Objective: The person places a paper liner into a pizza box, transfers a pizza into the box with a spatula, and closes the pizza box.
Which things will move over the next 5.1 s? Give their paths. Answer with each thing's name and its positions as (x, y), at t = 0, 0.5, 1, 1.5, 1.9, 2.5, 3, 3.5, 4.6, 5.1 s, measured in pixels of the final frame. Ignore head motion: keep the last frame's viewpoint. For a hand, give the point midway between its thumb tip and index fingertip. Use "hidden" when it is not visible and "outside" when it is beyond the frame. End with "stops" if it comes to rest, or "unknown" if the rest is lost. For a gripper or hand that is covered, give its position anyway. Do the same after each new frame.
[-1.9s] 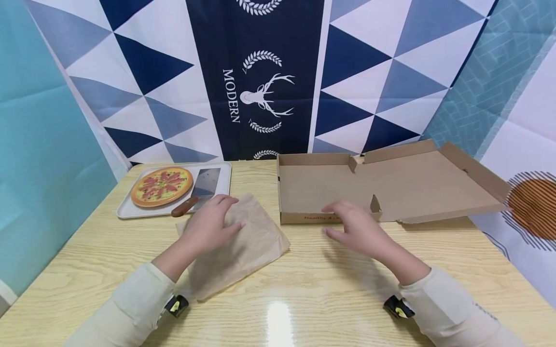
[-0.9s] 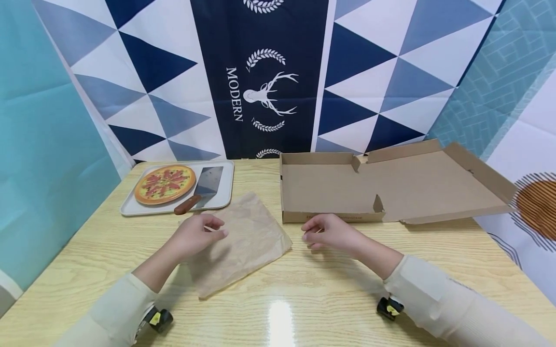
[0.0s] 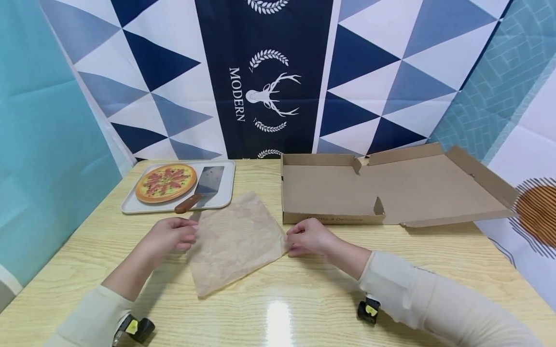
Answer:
brown paper liner: (237, 243) (236, 243) (234, 242) (237, 238) (247, 235) (262, 227) (265, 222) (267, 219) (270, 202) (268, 205)
left hand: (204, 226) (190, 223) (191, 223) (192, 224) (194, 225) (198, 226) (206, 229) (216, 229) (239, 208) (239, 205)
right hand: (295, 240) (290, 243) (287, 240) (291, 233) (301, 229) (316, 221) (323, 220) (325, 219) (332, 216) (329, 220)

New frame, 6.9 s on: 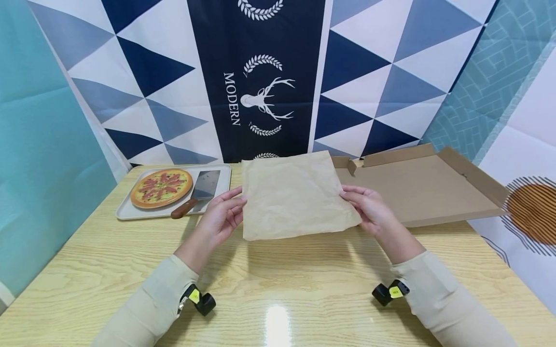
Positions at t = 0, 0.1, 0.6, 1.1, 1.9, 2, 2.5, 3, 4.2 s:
brown paper liner: (295, 196) (299, 195) (313, 188) (323, 185) (334, 183) (335, 183) (340, 182) (341, 181) (333, 184)
left hand: (253, 193) (254, 192) (262, 196) (266, 200) (280, 203) (281, 203) (285, 204) stops
right hand: (349, 191) (352, 190) (366, 186) (375, 185) (387, 181) (389, 181) (392, 180) (391, 177) (375, 171)

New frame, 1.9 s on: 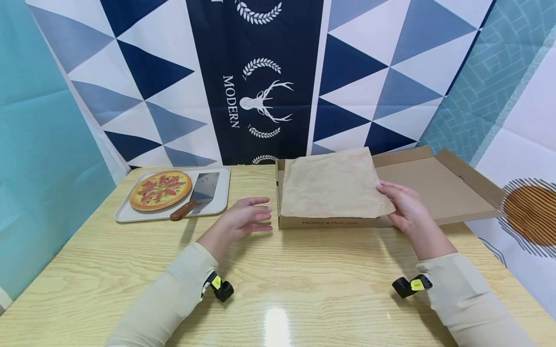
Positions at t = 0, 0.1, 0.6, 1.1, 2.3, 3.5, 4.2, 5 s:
brown paper liner: (333, 185) (334, 185) (338, 184) (339, 183) (331, 186) (317, 188) (318, 192) (318, 194)
right hand: (385, 183) (387, 183) (390, 182) (389, 178) (373, 173) (357, 173) (358, 180) (360, 194)

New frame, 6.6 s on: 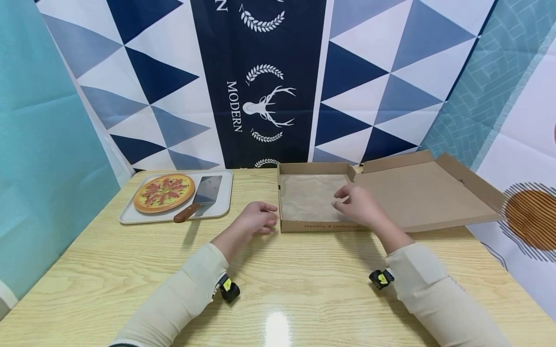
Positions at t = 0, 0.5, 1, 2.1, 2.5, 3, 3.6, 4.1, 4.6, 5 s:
left hand: (286, 214) (278, 219) (268, 227) (246, 228) (237, 224) (232, 220) (230, 218) (227, 215) (225, 214) (220, 213)
right hand: (343, 200) (334, 207) (324, 211) (295, 221) (281, 225) (267, 225) (254, 218) (246, 211) (238, 210) (237, 206)

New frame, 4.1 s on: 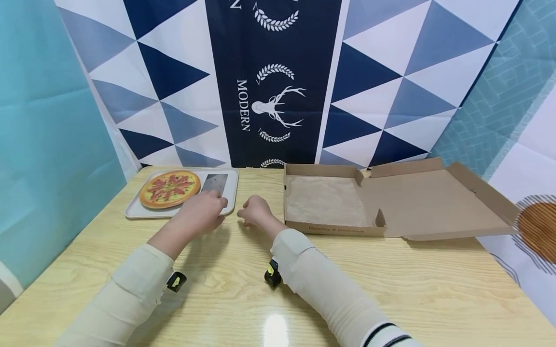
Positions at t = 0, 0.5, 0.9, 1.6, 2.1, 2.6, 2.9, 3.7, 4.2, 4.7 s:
metal spatula with wooden handle: (211, 188) (211, 188) (211, 188) (211, 188) (211, 188) (210, 193) (209, 194) (204, 198) stops
left hand: (233, 214) (230, 213) (225, 212) (211, 203) (213, 203) (210, 209) (209, 210) (202, 213) (202, 223) (203, 223)

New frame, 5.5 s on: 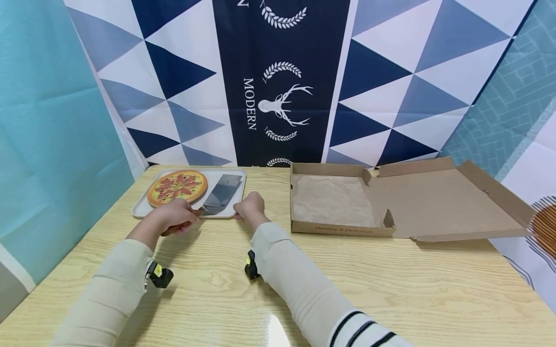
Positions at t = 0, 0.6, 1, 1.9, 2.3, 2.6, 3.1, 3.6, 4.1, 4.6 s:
metal spatula with wooden handle: (214, 201) (210, 204) (206, 207) (195, 218) (190, 222) (182, 224) (169, 226) (155, 232) (144, 233) (132, 234)
left hand: (202, 224) (196, 227) (187, 230) (173, 237) (163, 243) (152, 247) (137, 249) (120, 253) (106, 251) (89, 249)

